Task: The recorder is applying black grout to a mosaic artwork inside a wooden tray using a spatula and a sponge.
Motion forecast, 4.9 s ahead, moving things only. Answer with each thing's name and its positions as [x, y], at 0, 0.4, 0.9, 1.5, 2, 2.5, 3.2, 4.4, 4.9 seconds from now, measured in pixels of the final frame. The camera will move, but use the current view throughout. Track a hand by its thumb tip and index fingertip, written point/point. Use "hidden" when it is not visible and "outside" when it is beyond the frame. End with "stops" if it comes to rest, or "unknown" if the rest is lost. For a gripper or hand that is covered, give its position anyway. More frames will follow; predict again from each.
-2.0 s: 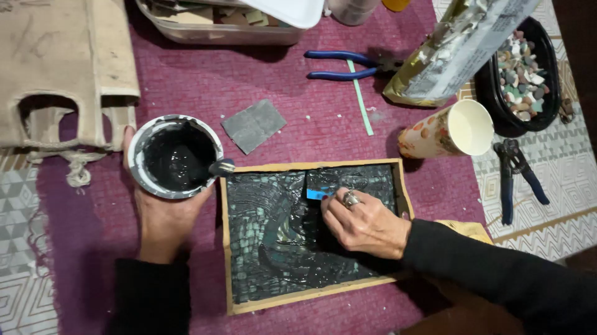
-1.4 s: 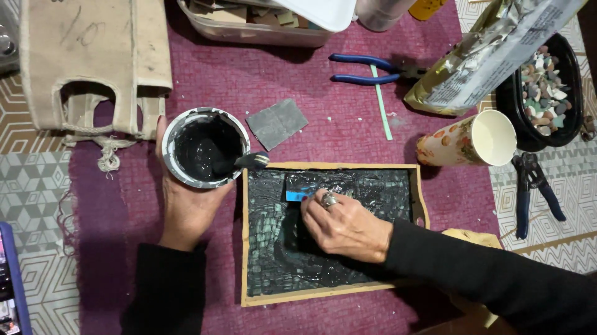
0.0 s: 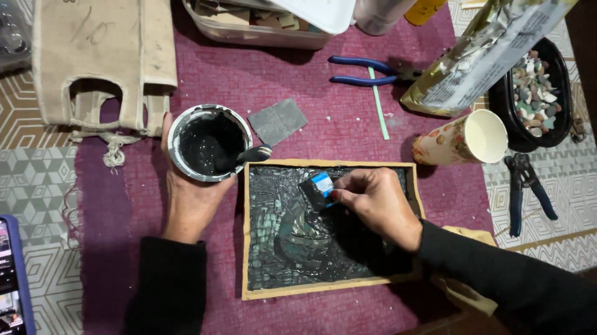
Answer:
blue plastic spreader card: [318, 189] [367, 192] [351, 182] [265, 204] [280, 188] [276, 214] [269, 223] [293, 243] [309, 256]
left hand: [237, 170]/[169, 121] [239, 169]/[167, 117] [239, 162]/[159, 122] [234, 164]/[156, 121] [231, 165]/[150, 109] [229, 164]/[149, 111] [233, 163]/[150, 113] [224, 160]/[124, 105] [279, 290]/[283, 275]
right hand: [339, 196]/[337, 195] [382, 203]/[378, 195] [355, 205]/[357, 188] [277, 228]/[268, 213] [291, 204]/[291, 201] [296, 232]/[293, 225] [292, 244]/[279, 234] [308, 267]/[301, 255] [327, 275]/[317, 274]

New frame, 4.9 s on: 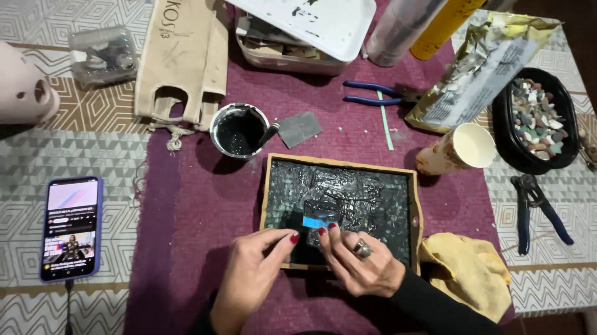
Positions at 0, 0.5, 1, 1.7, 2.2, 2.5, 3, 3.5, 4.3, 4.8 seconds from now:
blue plastic spreader card: [316, 218] [300, 222] [286, 226] [288, 223] [295, 219] [293, 211] [294, 214] stops
black-handled spoon: [266, 137] [266, 137] [261, 127] [372, 198] [365, 225] [358, 221] [359, 222] [355, 233] stops
left hand: [291, 242]/[296, 236] [287, 225]/[294, 229] [274, 226]/[273, 228] [274, 216]/[272, 221] [286, 215]/[281, 219] [286, 214]/[279, 220] [287, 219]/[283, 222] [284, 216]/[282, 220] [285, 219]/[279, 224] [286, 218]/[278, 226]
right hand: [330, 235]/[322, 231] [323, 215]/[312, 207] [253, 131]/[258, 122] [409, 215]/[402, 200] [390, 243]/[393, 232] [382, 239]/[385, 229] [384, 237]/[388, 229] [373, 244]/[376, 235] [377, 242]/[382, 236] [377, 247]/[383, 240]

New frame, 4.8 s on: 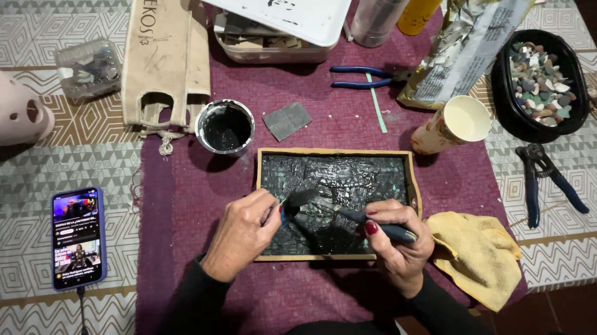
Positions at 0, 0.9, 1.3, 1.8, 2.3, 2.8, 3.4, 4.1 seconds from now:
blue plastic spreader card: [284, 207] [284, 206] [284, 207] [284, 207] [280, 205] [279, 200] [284, 223] [283, 223]
black-handled spoon: [349, 213] [342, 222] [345, 219] [346, 219] [347, 218] [345, 222] [367, 221] [349, 222]
left hand: [276, 209]/[268, 217] [272, 207]/[266, 214] [273, 212]/[270, 215] [271, 212]/[268, 215] [266, 209]/[265, 211] [263, 208]/[265, 209] [283, 236]/[283, 236] [278, 240]/[284, 237]
right hand: [369, 229]/[373, 221] [359, 236]/[361, 228] [364, 232]/[368, 224] [366, 233]/[368, 225] [365, 231]/[368, 223] [361, 236]/[363, 228] [399, 237]/[400, 226] [370, 238]/[371, 228]

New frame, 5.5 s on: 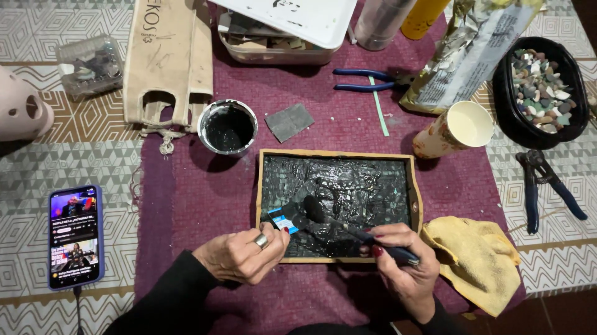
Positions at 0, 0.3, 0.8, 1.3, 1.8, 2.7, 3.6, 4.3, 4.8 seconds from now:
blue plastic spreader card: [284, 219] [281, 216] [280, 209] [276, 207] [275, 208] [285, 200] [326, 209] [302, 217] [282, 173]
black-handled spoon: [358, 234] [357, 235] [360, 226] [403, 206] [249, 98] [251, 104] stops
left hand: [278, 236]/[283, 232] [277, 231]/[281, 228] [270, 224]/[275, 221] [263, 214]/[269, 213] [260, 208]/[264, 208] [267, 204]/[273, 206] [233, 191]/[248, 191] [224, 177]/[239, 180] [220, 179]/[238, 182]
right hand: [378, 253]/[379, 241] [376, 254]/[377, 244] [378, 242]/[378, 233] [409, 209]/[409, 196] [251, 79]/[256, 84] [304, 241]/[290, 225] [346, 218]/[333, 210] [311, 207]/[310, 210] [296, 168]/[295, 165]

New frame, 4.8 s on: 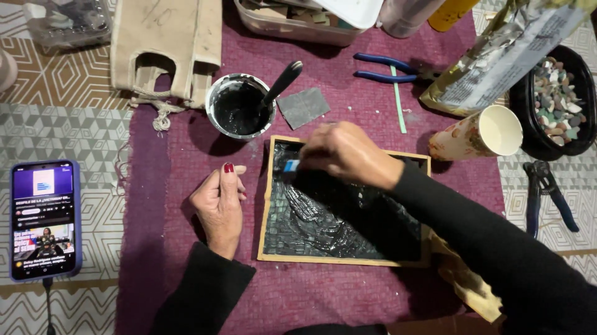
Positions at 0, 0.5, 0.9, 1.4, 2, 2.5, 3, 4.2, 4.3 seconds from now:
blue plastic spreader card: [293, 166] [303, 184] [304, 185] [289, 210] [287, 190] [295, 162] [297, 160] [295, 169] [289, 187]
right hand: [309, 161]/[308, 158] [311, 200]/[311, 202] [316, 195]/[314, 194] [297, 223]/[298, 224] [290, 204]/[293, 204] [301, 174]/[303, 173] [302, 174]/[304, 173] [303, 181]/[303, 181] [295, 200]/[295, 200]

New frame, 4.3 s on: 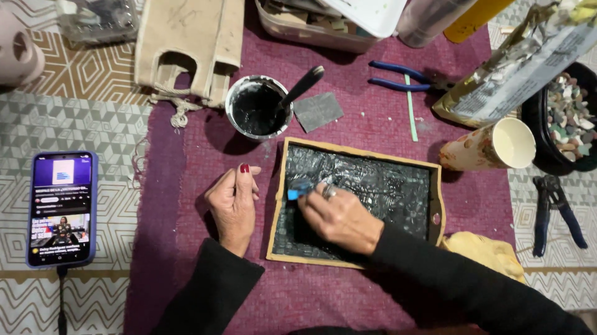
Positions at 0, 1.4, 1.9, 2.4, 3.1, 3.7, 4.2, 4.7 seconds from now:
blue plastic spreader card: [298, 190] [313, 193] [313, 170] [303, 211] [298, 229] [313, 211] [317, 206] [291, 226]
right hand: [304, 204]/[304, 203] [320, 209]/[317, 209] [319, 181]/[319, 180] [319, 223]/[319, 224] [310, 243]/[312, 243] [322, 229]/[317, 221] [326, 218]/[315, 211] [305, 231]/[309, 233]

